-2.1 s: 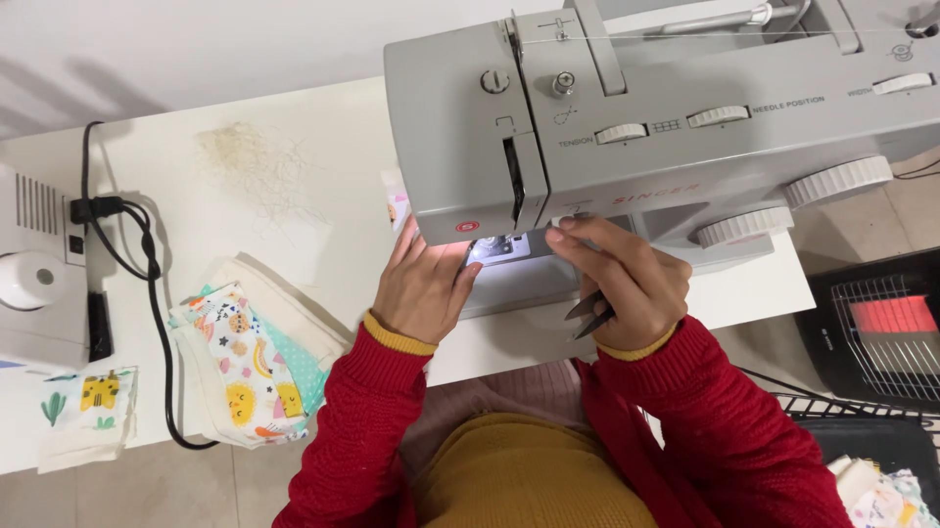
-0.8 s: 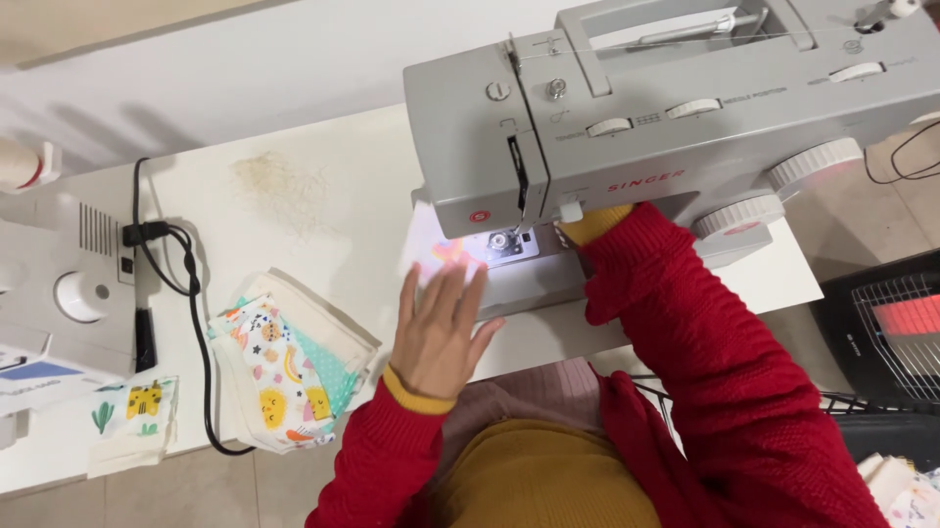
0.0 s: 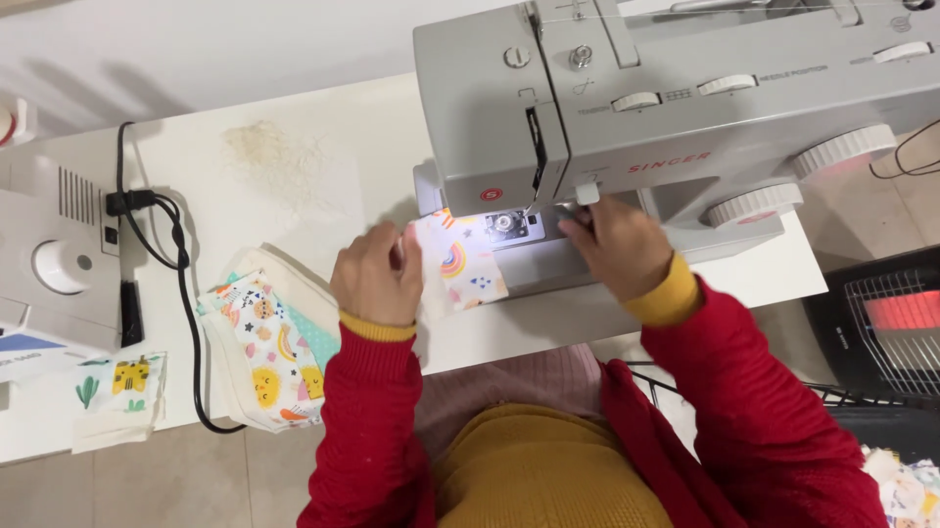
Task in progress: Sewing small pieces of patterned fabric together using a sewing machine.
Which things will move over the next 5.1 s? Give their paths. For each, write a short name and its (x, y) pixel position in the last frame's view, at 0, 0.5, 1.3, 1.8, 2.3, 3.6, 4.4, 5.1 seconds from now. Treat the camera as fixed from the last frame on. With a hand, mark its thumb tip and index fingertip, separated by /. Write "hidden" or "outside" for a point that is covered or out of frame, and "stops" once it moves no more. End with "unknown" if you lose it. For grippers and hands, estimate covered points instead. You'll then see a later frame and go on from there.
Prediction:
dark-handled thread snips: (574, 216) (450, 262) (501, 310) (532, 291) (517, 331) (446, 265) (522, 256) (580, 216)
small rainbow-print fabric piece: (458, 264) (415, 314) (463, 354) (491, 319) (485, 281) (478, 253) (479, 262) (479, 262)
left hand: (409, 229)/(396, 252) (372, 304)/(372, 329) (468, 364)/(457, 325) (415, 332)/(423, 347) (394, 308)/(410, 329) (418, 305)/(427, 316) (313, 206)/(314, 201) (414, 303)/(440, 233)
right hand: (561, 226)/(574, 206) (449, 273)/(474, 263) (481, 312)/(470, 299) (516, 292)/(505, 277) (514, 293)/(503, 281) (446, 278)/(475, 265) (513, 269)/(538, 251) (575, 230)/(580, 199)

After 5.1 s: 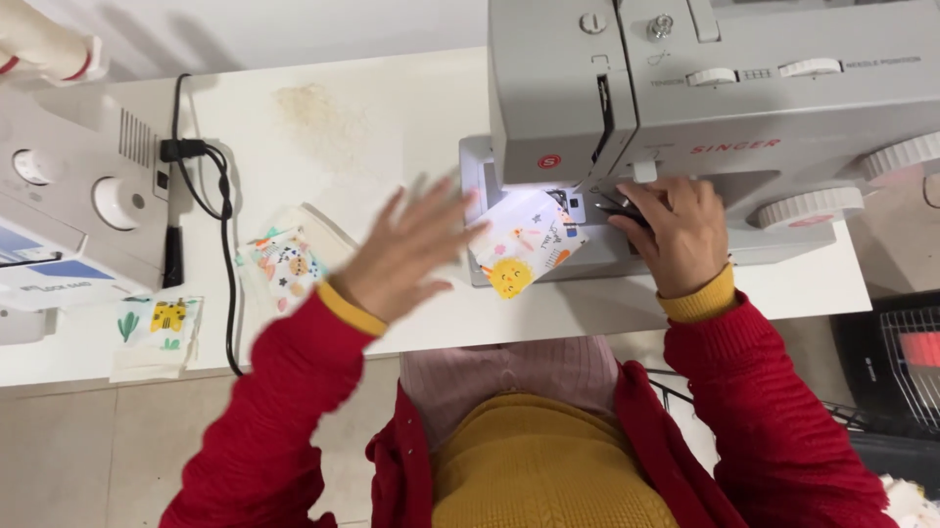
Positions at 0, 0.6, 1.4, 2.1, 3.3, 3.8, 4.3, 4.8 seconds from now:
dark-handled thread snips: (623, 207) (641, 191) stops
small rainbow-print fabric piece: (526, 242) (527, 284) (533, 255) (524, 247) (520, 229) stops
left hand: (449, 278)/(484, 210) (509, 279)/(507, 267) (487, 210)/(483, 205) (374, 177)/(382, 174) (539, 259)/(534, 201) (540, 260)/(535, 201) (545, 261)/(538, 203) (543, 266)/(538, 209)
right hand: (615, 221)/(624, 190) (539, 299)/(546, 278) (553, 272)/(540, 244) (532, 277)/(531, 228) (625, 174)/(618, 160) (618, 178)/(613, 163) (605, 184)/(602, 168) (572, 268)/(551, 246)

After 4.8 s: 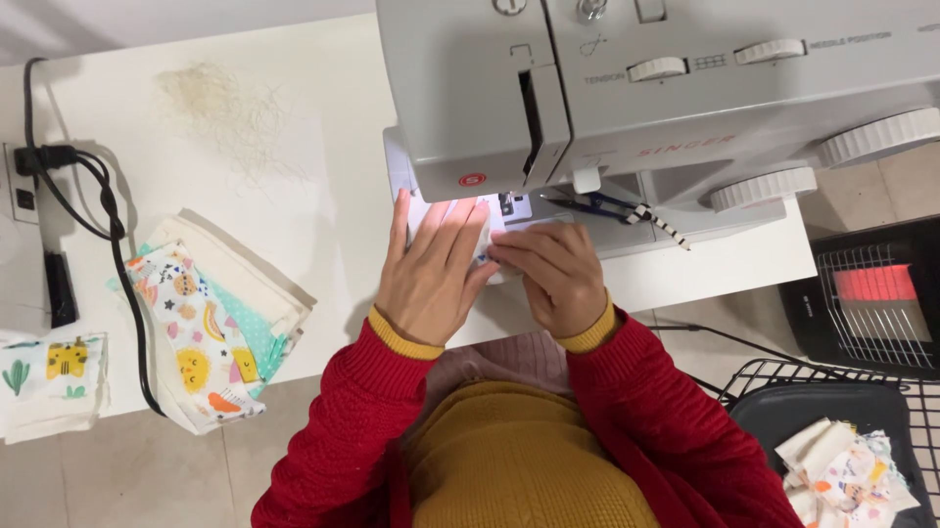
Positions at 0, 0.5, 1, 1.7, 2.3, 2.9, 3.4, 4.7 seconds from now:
small rainbow-print fabric piece: (458, 235) (451, 230) (450, 223) (450, 219) (455, 214) (452, 210) (449, 201) (424, 181)
left hand: (493, 266)/(480, 205) (501, 285)/(483, 223) (502, 297)/(496, 231) (500, 295)/(498, 232) (496, 303)/(481, 242) (483, 301)/(476, 247) (484, 290)/(477, 227) (482, 262)/(460, 199)
right hand: (524, 266)/(498, 247) (525, 269)/(498, 253) (584, 254)/(552, 240) (611, 207)/(576, 187) (533, 260)/(502, 234) (529, 268)/(500, 241) (531, 259)/(500, 227) (524, 235)/(503, 208)

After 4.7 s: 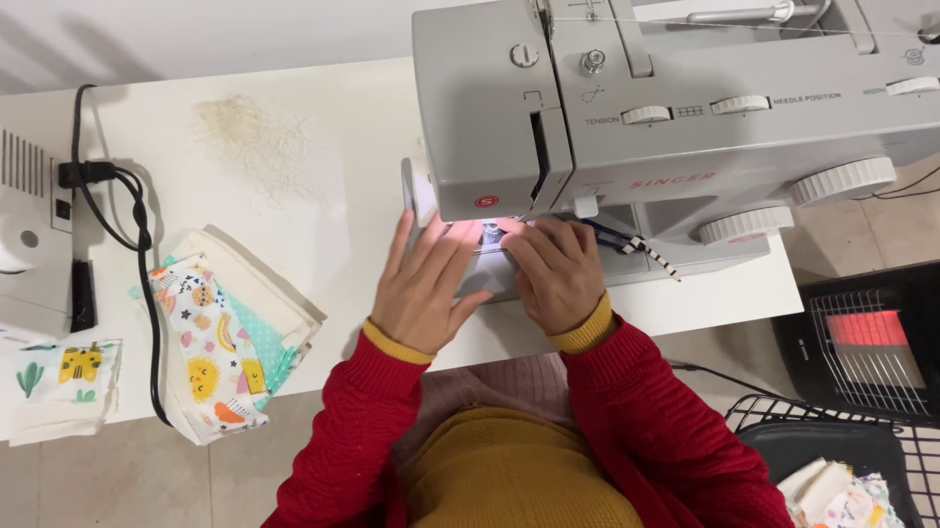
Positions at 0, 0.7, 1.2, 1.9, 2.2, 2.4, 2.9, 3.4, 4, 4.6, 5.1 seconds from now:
dark-handled thread snips: (605, 233) (605, 233) (605, 233) (605, 233) (605, 233) (605, 233) (605, 233) (575, 258) (447, 289) (426, 383) (453, 325)
small rainbow-print fabric piece: (438, 213) (421, 196) (419, 194) (416, 194) (420, 199) (418, 195) (428, 247) (433, 266) (409, 331) (412, 310) (439, 299)
left hand: (488, 289)/(470, 230) (495, 274)/(473, 219) (492, 277)/(470, 218) (496, 268)/(466, 224) (497, 266)/(464, 220) (503, 294)/(473, 231) (383, 242)/(353, 219) (385, 237)/(376, 239) (355, 330)/(348, 340) (369, 307)/(359, 301) (383, 325)/(385, 321)
right hand: (528, 265)/(509, 239) (603, 245)/(572, 214) (598, 251)/(569, 215) (588, 252)/(568, 240) (557, 175)/(548, 157) (550, 166)/(544, 144) (555, 178)/(559, 148) (583, 248)/(585, 239) (451, 281)/(480, 269) (459, 332)/(424, 314) (475, 306)/(452, 282)

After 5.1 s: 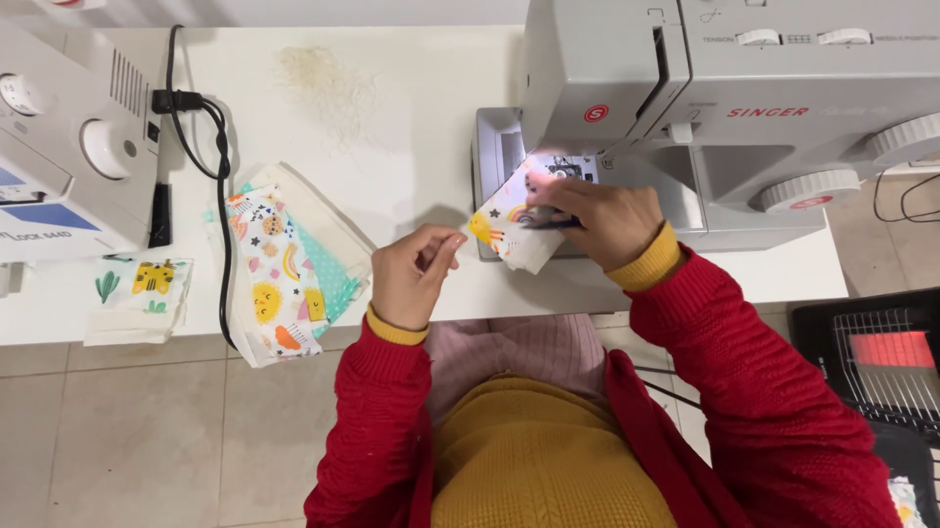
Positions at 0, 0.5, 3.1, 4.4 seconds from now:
dark-handled thread snips: (548, 220) (496, 225) hidden (507, 278)
small rainbow-print fabric piece: (519, 219) (536, 196) hidden hidden
fabric piece printed with suns and an orange patch: (273, 274) (273, 274) (283, 281) (441, 308)
left hand: (460, 241)/(461, 239) (462, 227)/(460, 223) (271, 221)/(260, 210) (435, 287)/(433, 257)
right hand: (550, 230)/(534, 203) (490, 241)/(514, 221) unknown

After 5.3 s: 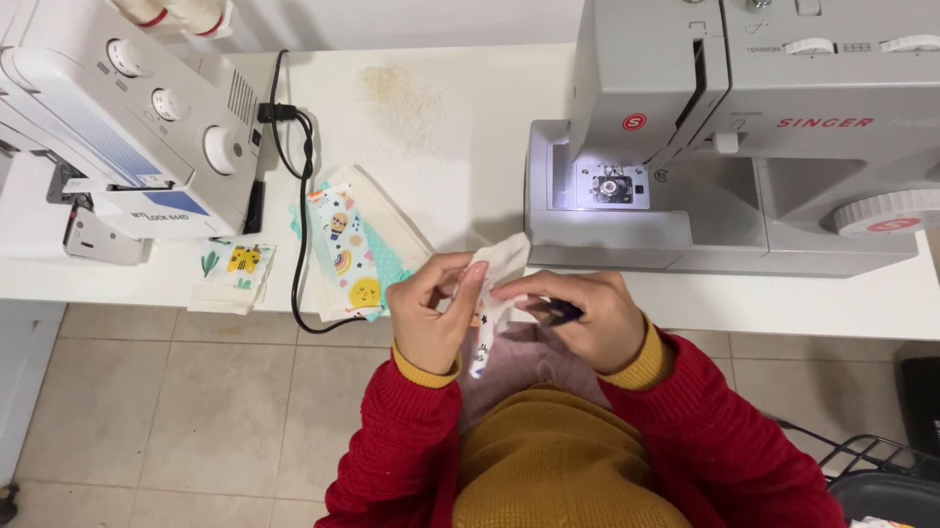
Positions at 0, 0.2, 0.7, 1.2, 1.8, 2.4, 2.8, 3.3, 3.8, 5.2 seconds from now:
dark-handled thread snips: (555, 309) (545, 301) (550, 291) (537, 286) (576, 299) (593, 305) (590, 304) (582, 321) (584, 320) (645, 316)
fabric piece printed with suns and an orange patch: (491, 298) (497, 297) (494, 299) (497, 299) (505, 301) (517, 310) (522, 319) (523, 318) (523, 316) (548, 295)
left hand: (478, 268)/(475, 259) (481, 273)/(480, 261) (478, 273)/(481, 263) (481, 282)/(489, 266) (502, 300)/(490, 277) (502, 309)/(501, 292) (528, 311)/(521, 292) (524, 306)/(520, 296) (528, 309)/(528, 294) (567, 298)/(542, 274)
right hand: (534, 311)/(501, 285) (541, 299)/(512, 276) (528, 289)/(517, 261) (511, 271)/(522, 253) (521, 306)/(523, 276) (543, 314)/(546, 269) (538, 308)/(547, 272) (530, 325)/(543, 295) (542, 307)/(539, 275) (594, 301)/(595, 290)

